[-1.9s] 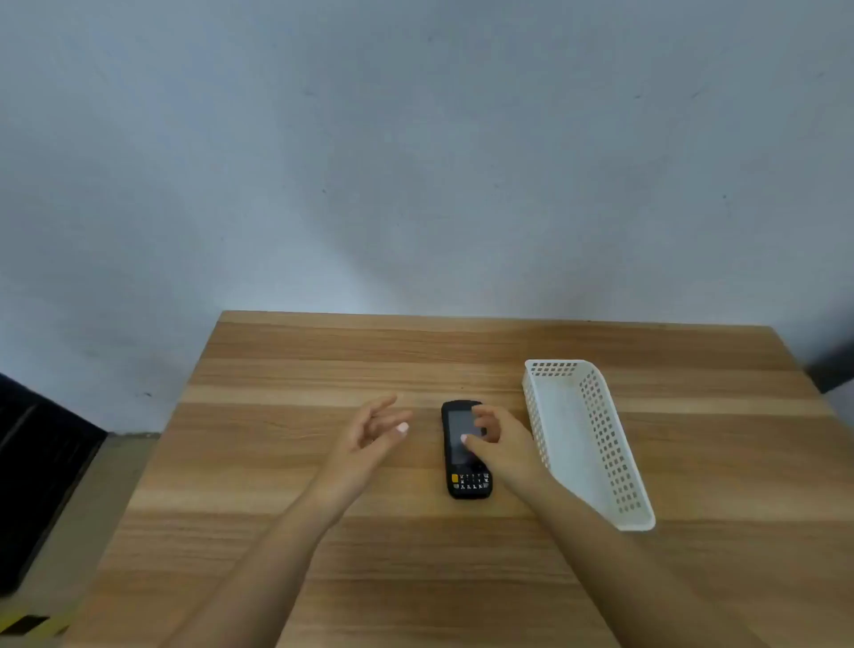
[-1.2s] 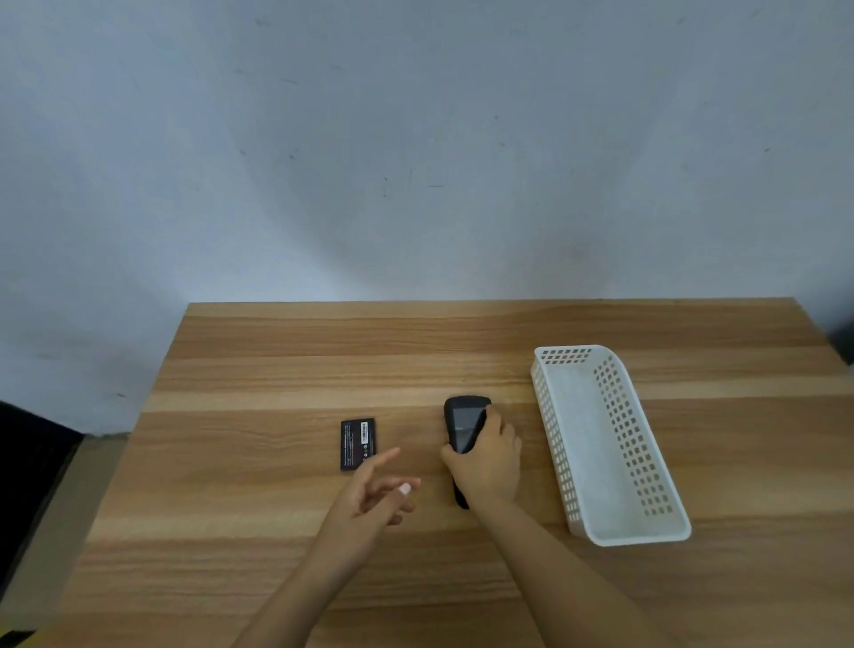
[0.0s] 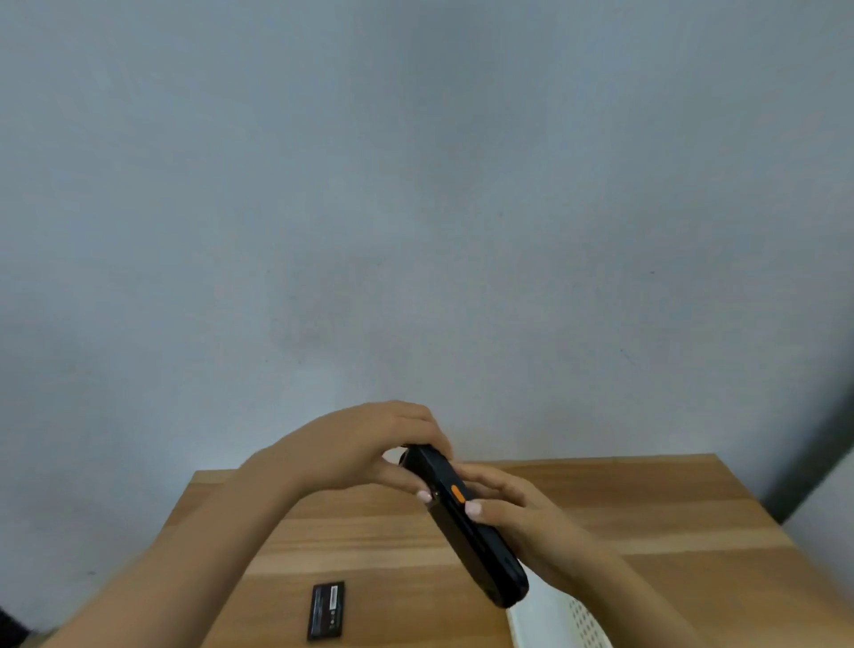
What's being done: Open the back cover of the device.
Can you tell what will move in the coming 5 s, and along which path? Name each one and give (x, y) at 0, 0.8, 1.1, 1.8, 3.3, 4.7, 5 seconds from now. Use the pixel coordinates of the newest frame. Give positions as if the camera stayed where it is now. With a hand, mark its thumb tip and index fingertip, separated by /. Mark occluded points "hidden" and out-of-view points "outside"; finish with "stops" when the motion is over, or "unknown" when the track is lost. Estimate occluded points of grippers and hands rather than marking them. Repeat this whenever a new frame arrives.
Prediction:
black handheld scanner device: (464, 525) (464, 478) (461, 478) (465, 502) (464, 475) (475, 476) (474, 478)
black back cover: hidden (490, 475) (487, 473) (493, 506) (496, 479) (508, 475) (507, 477)
left hand: (436, 488)/(451, 456) (436, 545)/(441, 426) (433, 543)/(429, 435) (447, 568)/(442, 450) (453, 536)/(450, 410) (468, 532)/(459, 417) (473, 536)/(463, 419)
right hand: (462, 512)/(437, 470) (512, 462)/(502, 430) (492, 499)/(494, 428) (485, 555)/(449, 471) (480, 529)/(453, 432) (465, 512)/(473, 425) (463, 503)/(483, 445)

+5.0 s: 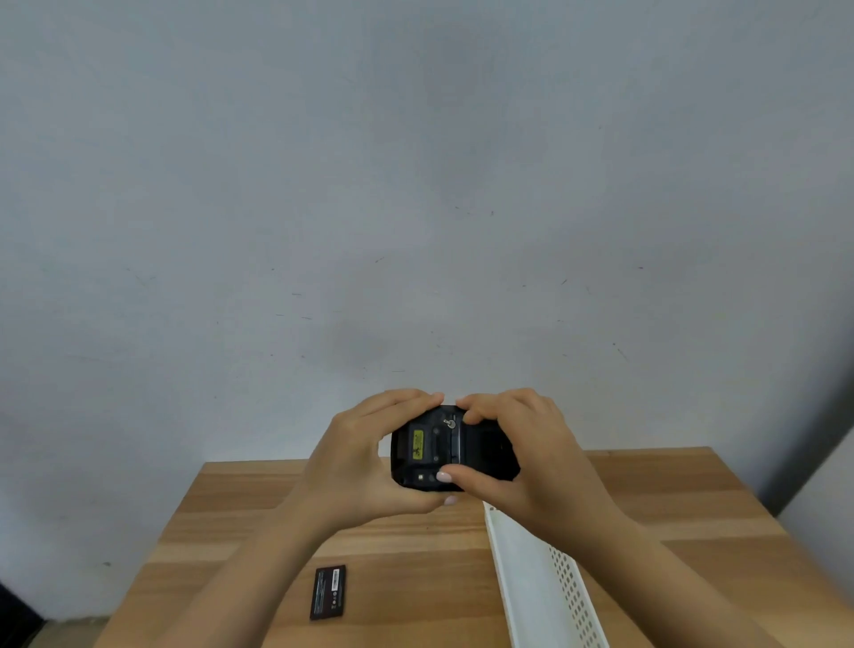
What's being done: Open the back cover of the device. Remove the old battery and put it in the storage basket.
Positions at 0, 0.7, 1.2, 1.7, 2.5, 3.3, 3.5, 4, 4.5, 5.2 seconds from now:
black handheld scanner device: (455, 448) (464, 433) (462, 436) (455, 439) (446, 444) (452, 446) (451, 449) (396, 450) (342, 497) (351, 529)
black back cover: (486, 448) (493, 427) (493, 430) (486, 434) (476, 441) (499, 419) (542, 387) (517, 426) (434, 580) (427, 608)
black battery with red label: hidden hidden hidden hidden hidden (457, 444) (472, 446) (416, 445) (359, 491) (368, 522)
left hand: (455, 501)/(447, 397) (451, 489)/(437, 387) (447, 485)/(438, 388) (447, 482)/(440, 396) (445, 482)/(443, 407) (436, 502)/(424, 404) (434, 508)/(422, 404) (380, 510)/(368, 415) (322, 552)/(316, 465) (333, 580)/(329, 495)
right hand: (444, 470)/(463, 419) (463, 435)/(514, 372) (460, 445)/(512, 379) (451, 444)/(506, 384) (453, 452)/(476, 403) (462, 465)/(472, 390) (554, 371)/(509, 354) (529, 397)/(501, 398) (445, 567)/(445, 562) (437, 598)/(450, 597)

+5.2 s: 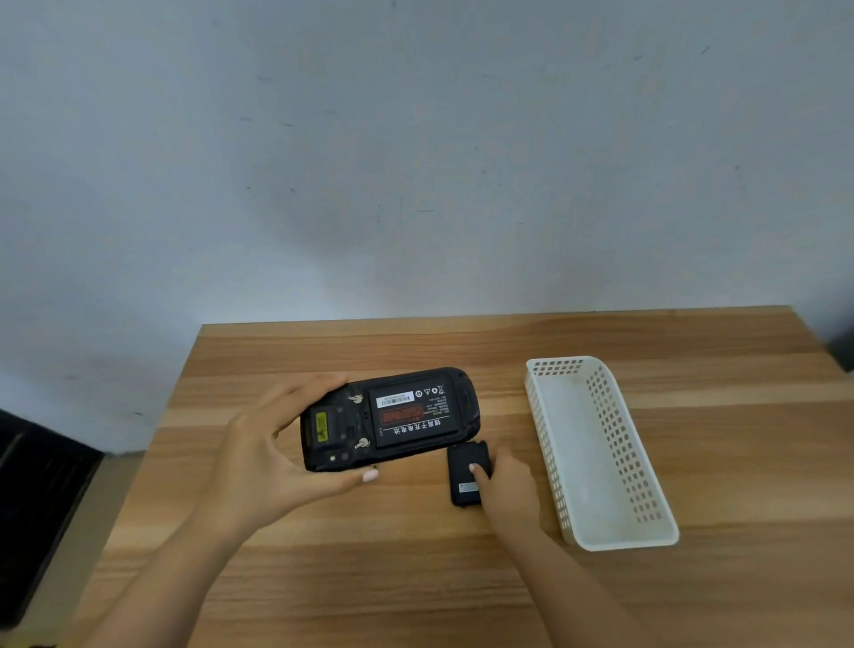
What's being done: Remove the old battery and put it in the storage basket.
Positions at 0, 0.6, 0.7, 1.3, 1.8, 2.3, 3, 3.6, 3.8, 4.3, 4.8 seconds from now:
black handheld scanner device: (390, 420) (418, 402) (432, 386) (549, 343) (569, 351) (594, 346) (577, 356) (552, 378) (565, 402) (565, 402) (514, 409)
black battery with red label: (412, 412) (443, 395) (459, 378) (584, 330) (599, 339) (614, 328) (596, 332) (573, 347) (586, 374) (666, 347) (596, 416)
left hand: (372, 483)/(355, 378) (397, 470)/(377, 353) (412, 453)/(391, 336) (524, 421)/(512, 275) (546, 429)/(543, 289) (566, 438)/(529, 280) (557, 449)/(508, 287) (540, 472)/(489, 307) (544, 499)/(500, 331) (544, 488)/(512, 329) (500, 482)/(464, 359)
right hand: (477, 463)/(490, 461) (510, 372)/(506, 374) (548, 332)/(529, 337) (544, 353)/(648, 257) (559, 362)/(650, 283) (623, 361)/(696, 314) (602, 391)/(698, 313) (597, 413)/(651, 258) (629, 441)/(613, 300) (684, 433)/(725, 332) (579, 424)/(598, 441)

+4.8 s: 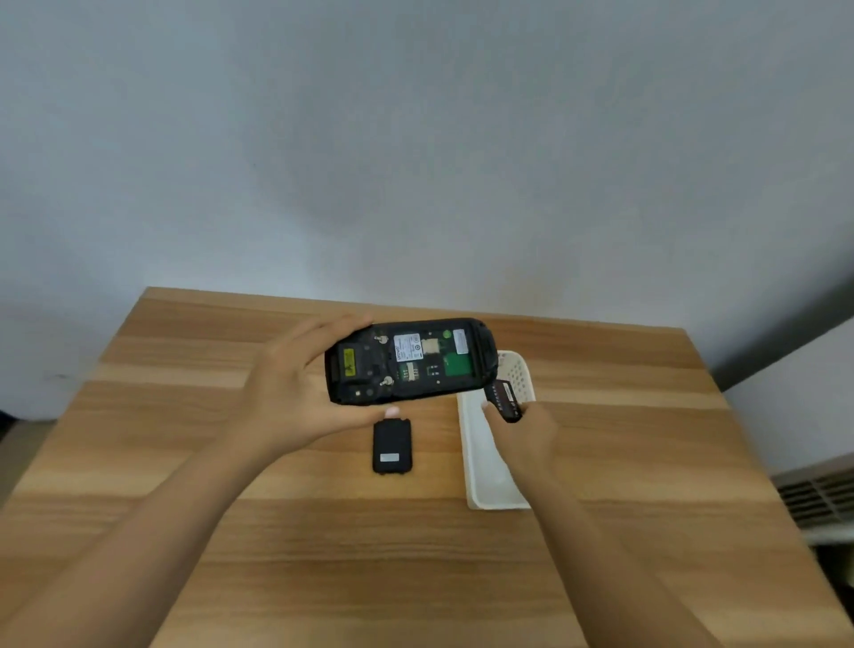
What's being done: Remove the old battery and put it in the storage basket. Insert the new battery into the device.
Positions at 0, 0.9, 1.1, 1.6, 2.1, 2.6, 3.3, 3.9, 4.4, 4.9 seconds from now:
black handheld scanner device: (411, 361) (304, 364) (235, 355) (62, 395) (69, 374) (268, 308) (462, 306) (438, 308) (427, 310) (416, 320)
black battery with red label: (504, 399) (480, 421) (489, 434) stops
black battery with dark maroon label: (288, 426) (288, 426) (288, 426) (284, 414) (279, 372) (368, 239) (493, 306) (605, 197) (467, 295) (464, 318)
left hand: (391, 415)/(376, 317) (290, 422)/(264, 330) (221, 414)/(185, 325) (45, 454)/outside (54, 434)/(16, 349) (245, 378)/(227, 262) (420, 374)/(424, 235) (402, 377)/(405, 238) (388, 381)/(391, 240) (374, 390)/(377, 250)
right hand: (487, 402)/(502, 419) (482, 416)/(487, 432) (387, 406)/(392, 415) (253, 427)/(303, 418) (252, 389)/(278, 390) (356, 289)/(384, 221) (488, 356)/(481, 253) (616, 242)/(557, 179) (460, 350)/(456, 236) (465, 372)/(456, 260)

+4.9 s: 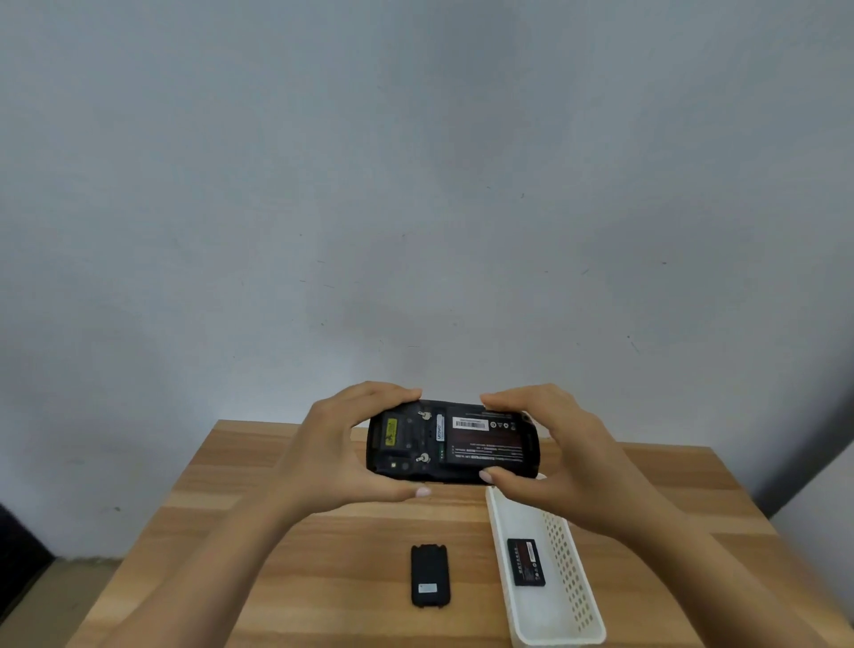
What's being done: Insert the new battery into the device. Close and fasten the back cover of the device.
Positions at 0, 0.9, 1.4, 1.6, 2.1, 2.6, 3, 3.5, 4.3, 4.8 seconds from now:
black handheld scanner device: (452, 442) (462, 443) (460, 435) (462, 440) (447, 432) (369, 487) (340, 514) (341, 511) (415, 432) (448, 436)
black back cover: (430, 575) (430, 575) (430, 575) (430, 575) (430, 575) (429, 563) (433, 559) (433, 542) (441, 418) (477, 433)
black battery with dark maroon label: (484, 440) (496, 447) (509, 429) (520, 431) (474, 430) (356, 455) (327, 475) (329, 471) hidden hidden
left hand: (425, 496)/(425, 395) (435, 495)/(434, 395) (437, 489)/(431, 387) (438, 491)/(435, 388) (424, 484)/(416, 390) (349, 537)/(338, 455) (322, 565)/(311, 486) (322, 562)/(312, 484) (395, 485)/(386, 393) (423, 490)/(419, 392)
right hand: (488, 478)/(477, 402) (487, 480)/(479, 416) (521, 429)/(513, 395) (521, 436)/(515, 404) (529, 407)/(511, 402) (407, 581)/(437, 560) (412, 573)/(451, 547) (402, 557)/(418, 551) (433, 465)/(435, 365) (471, 484)/(459, 395)

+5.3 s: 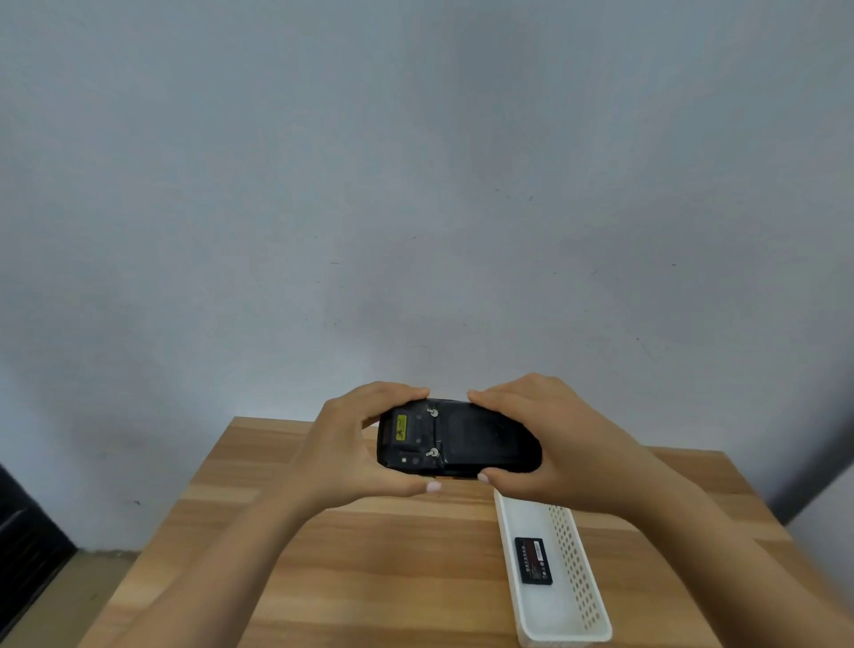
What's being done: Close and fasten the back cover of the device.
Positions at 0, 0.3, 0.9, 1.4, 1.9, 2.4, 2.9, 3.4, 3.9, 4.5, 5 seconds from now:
black handheld scanner device: (458, 438) (462, 441) (467, 442) (472, 427) (484, 434) (501, 354) (497, 367) (499, 382) (490, 386) stops
black back cover: (483, 437) (486, 428) (497, 435) (499, 423) (507, 437) (509, 366) (503, 383) (505, 399) (496, 406) (490, 405) (489, 413)
left hand: (434, 489)/(432, 394) (437, 492)/(433, 397) (444, 492)/(441, 397) (446, 475)/(446, 385) (448, 464)/(464, 379) (512, 434)/(458, 296) (523, 465)/(466, 304) (527, 486)/(510, 369) (515, 485)/(500, 376) (512, 480)/(493, 375) (512, 473)/(498, 380)
right hand: (480, 475)/(459, 397) (479, 480)/(473, 371) (494, 480)/(506, 356) (493, 465)/(491, 371) (488, 407)/(474, 407) (512, 341)/(503, 334) (518, 333)/(510, 340) (526, 345)/(515, 357) (518, 348)/(502, 361) (501, 348)/(492, 353) (479, 351)/(475, 345)

